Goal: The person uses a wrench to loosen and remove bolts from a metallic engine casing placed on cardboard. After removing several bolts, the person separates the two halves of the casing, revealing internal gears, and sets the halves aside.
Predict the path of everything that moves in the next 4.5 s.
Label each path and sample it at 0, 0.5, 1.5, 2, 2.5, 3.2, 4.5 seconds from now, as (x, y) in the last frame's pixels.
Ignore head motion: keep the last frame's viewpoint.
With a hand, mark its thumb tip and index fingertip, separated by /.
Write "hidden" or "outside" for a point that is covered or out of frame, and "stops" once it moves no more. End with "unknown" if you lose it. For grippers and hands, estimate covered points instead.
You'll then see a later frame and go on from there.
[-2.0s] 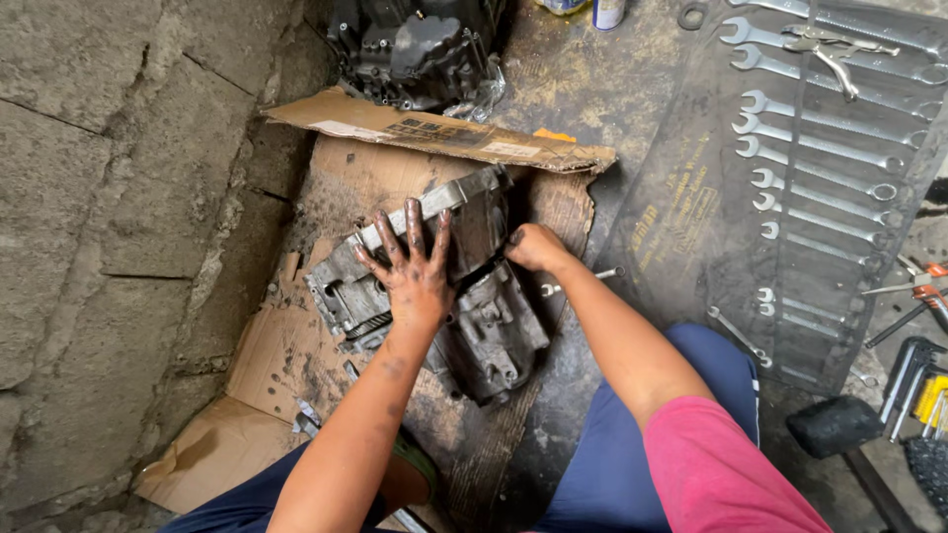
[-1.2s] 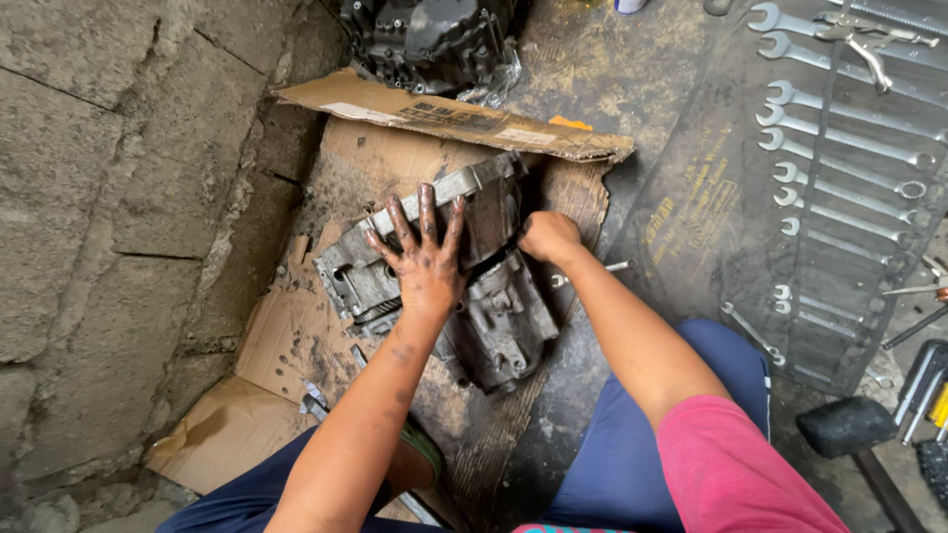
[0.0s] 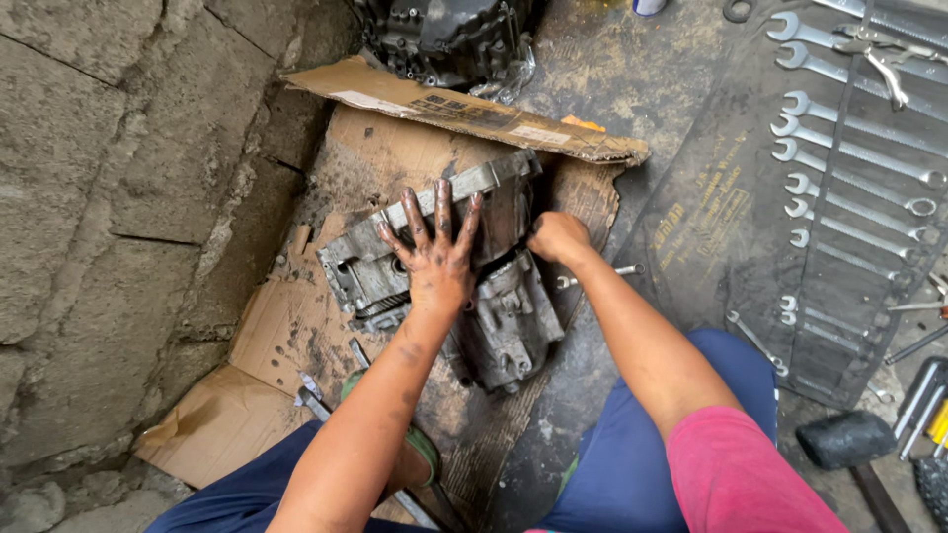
silver metal engine casing: (455, 274) (489, 279) (464, 274) (436, 295) (392, 256) (452, 264) (429, 287)
small silver wrench: hidden hidden hidden hidden (487, 240) (508, 262) (492, 278)
left hand: (457, 253)/(478, 199) (492, 251)/(516, 197) (470, 251)/(490, 199) (440, 273)/(463, 217) (422, 258)/(408, 180) (461, 244)/(475, 182) (440, 220)/(406, 180)
right hand: (529, 239)/(538, 236) (556, 244)/(564, 242) (535, 238)/(544, 239) (516, 253)/(528, 253) (512, 238)/(523, 240) (530, 252)/(538, 252) (500, 277)/(500, 262)

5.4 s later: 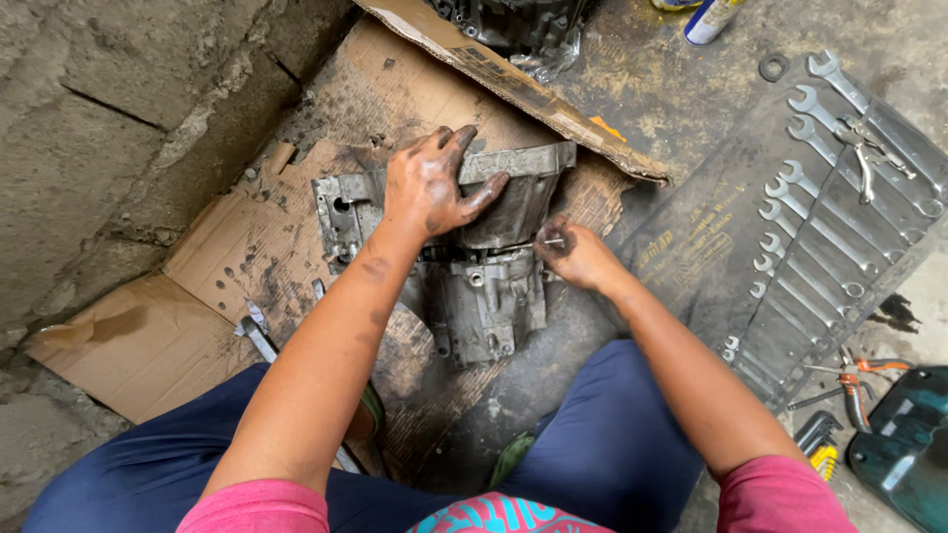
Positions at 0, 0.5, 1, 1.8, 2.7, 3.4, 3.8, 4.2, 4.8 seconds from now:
silver metal engine casing: (456, 250) (452, 243) (440, 247) (426, 225) (414, 244) (418, 250) (415, 253) (408, 253) (406, 250)
small silver wrench: (542, 243) (529, 243) (510, 247) (511, 223) (515, 237) (478, 256) (491, 250) (495, 242) (501, 240)
left hand: (502, 177)/(468, 125) (496, 171)/(462, 122) (484, 170)/(452, 124) (466, 153)/(435, 116) (456, 171)/(426, 125) (458, 178)/(424, 134) (455, 182)/(422, 134) (452, 178)/(419, 134) (450, 173)/(415, 129)
right hand: (538, 248)/(547, 237) (539, 248)/(539, 234) (515, 256)/(508, 246) (528, 223)/(521, 224) (523, 225)/(526, 231) (484, 257)/(479, 269) (502, 252)/(508, 244) (507, 242)/(512, 236) (509, 239)/(516, 236)

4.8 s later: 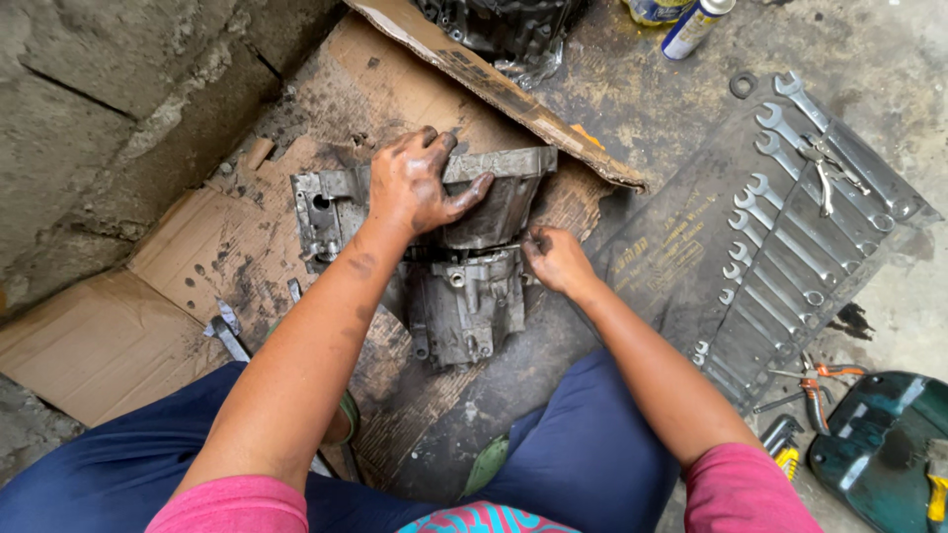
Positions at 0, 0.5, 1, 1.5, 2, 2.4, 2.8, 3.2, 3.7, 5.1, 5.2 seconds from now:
silver metal engine casing: (438, 253) (448, 257) (455, 253) (454, 253) (448, 254) (457, 261) (455, 230) (383, 209) (308, 198) (349, 229) (355, 229)
small silver wrench: (517, 246) (521, 246) (518, 251) (525, 244) (519, 247) (525, 254) (499, 235) (475, 219) (427, 213) hidden hidden
left hand: (486, 178)/(453, 133) (495, 179)/(462, 137) (500, 176)/(468, 135) (498, 173)/(462, 132) (491, 174)/(457, 135) (498, 180)/(460, 145) (499, 151)/(473, 106) (434, 150)/(399, 112) (367, 154)/(342, 116) (392, 178)/(368, 142) (401, 186)/(369, 159)
right hand: (525, 245)/(532, 242) (530, 243)/(534, 240) (529, 256)/(536, 260) (534, 241)/(546, 248) (530, 239)/(550, 250) (533, 249)/(549, 261) (536, 228)/(550, 240) (485, 213)/(495, 218) (438, 204)/(446, 209) (447, 248)/(454, 247) (455, 237)/(459, 234)

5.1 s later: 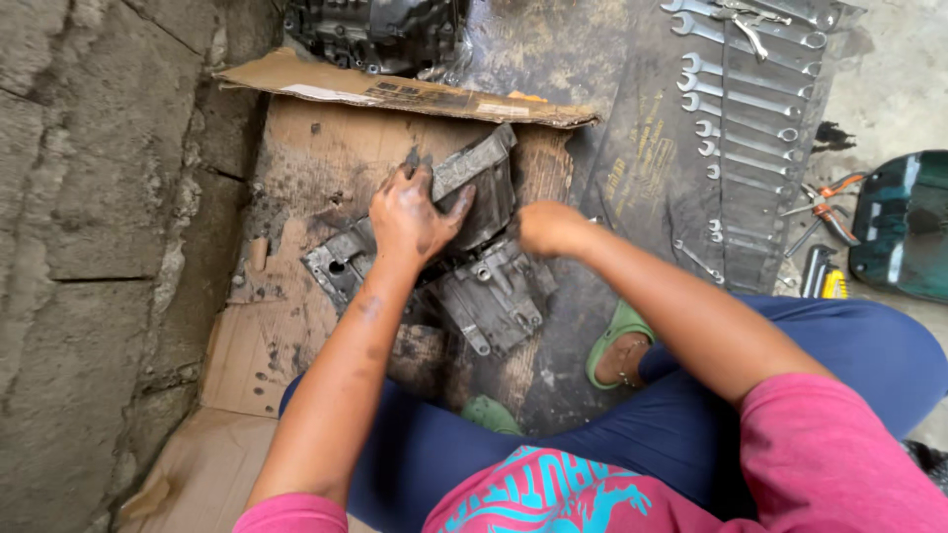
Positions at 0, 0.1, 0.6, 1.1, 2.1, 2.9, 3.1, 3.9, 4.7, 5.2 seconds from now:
silver metal engine casing: (449, 262) (450, 260) (443, 249) (429, 229) (491, 254) (493, 263) (488, 265) (497, 251) stops
small silver wrench: hidden hidden hidden (535, 207) hidden hidden hidden (553, 221) stops
left hand: (472, 187)/(428, 165) (479, 193)/(430, 184) (490, 186)/(437, 185) (487, 170)/(435, 167) (521, 192)/(458, 182) (521, 198)/(452, 187) (520, 196)/(451, 192) (528, 186)/(461, 172) (525, 182)/(459, 179) (528, 179)/(467, 172)
right hand: (528, 242)/(532, 239) (530, 228)/(530, 224) (508, 259)/(515, 255) (548, 193)/(560, 202) (542, 270)/(549, 268) (546, 269)/(550, 272) (565, 231)/(574, 235) (543, 190)/(553, 216) (556, 219)/(560, 227) (545, 206)/(562, 220)

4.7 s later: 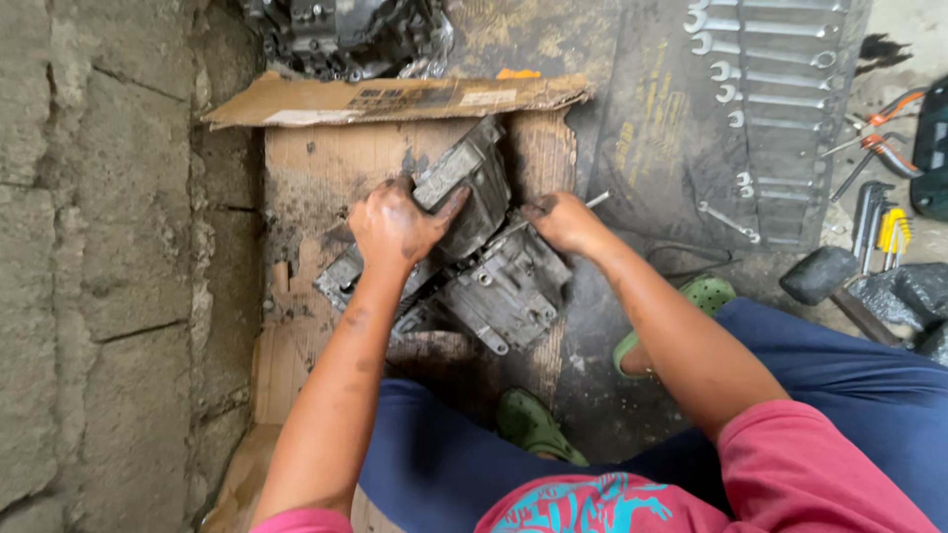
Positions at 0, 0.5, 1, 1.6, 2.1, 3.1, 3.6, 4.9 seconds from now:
silver metal engine casing: (449, 259) (451, 256) (453, 255) (454, 254) (457, 251) (467, 245) (454, 238) (508, 241)
small silver wrench: (518, 221) (515, 215) (515, 220) (523, 218) (518, 211) (522, 227) (527, 196) (531, 223)
left hand: (466, 195)/(407, 200) (468, 192)/(413, 191) (468, 194)/(413, 195) (469, 191)/(415, 189) (473, 185)/(417, 187) (475, 183)/(417, 180) (475, 156)/(415, 162) (525, 167)/(461, 150)
right hand: (519, 213)/(528, 218) (512, 198)/(529, 211) (516, 207)/(515, 217) (533, 217)/(530, 213) (517, 198)/(531, 203) (540, 222)/(539, 231) (505, 212)/(528, 189) (537, 216)/(548, 214)

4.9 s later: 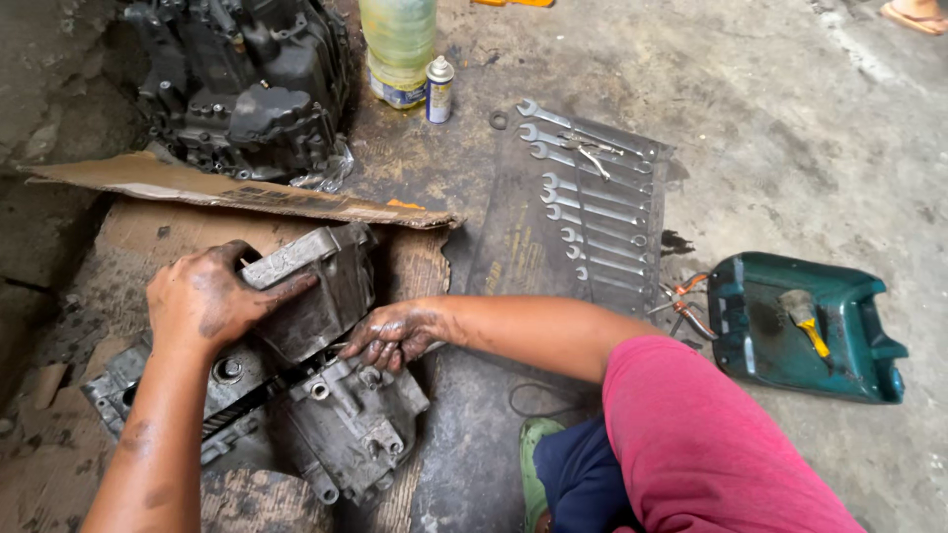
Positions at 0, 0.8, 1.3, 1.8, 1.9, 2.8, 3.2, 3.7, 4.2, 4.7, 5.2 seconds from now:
silver metal engine casing: (279, 375) (258, 367) (253, 356) (261, 340) (265, 338) (257, 340) (268, 343) stops
small silver wrench: (335, 360) (324, 357) (383, 320) (369, 317) hidden hidden hidden hidden hidden hidden hidden
left hand: (313, 288)/(247, 259) (282, 277)/(221, 267) (285, 268)/(228, 262) (290, 257)/(235, 239) (294, 256)/(242, 234) (286, 253)/(231, 247) (292, 257)/(237, 247) (292, 258)/(236, 250) (286, 257)/(230, 248) stops
right hand: (345, 353)/(357, 351) (347, 349)/(342, 360) (399, 313)/(397, 321) (369, 309)/(365, 312) (359, 317)/(365, 318) (354, 316)/(357, 322) (362, 313)/(367, 318) (362, 314)/(362, 321) (354, 312)/(350, 321) (358, 313)/(362, 320) (359, 313)/(364, 320)

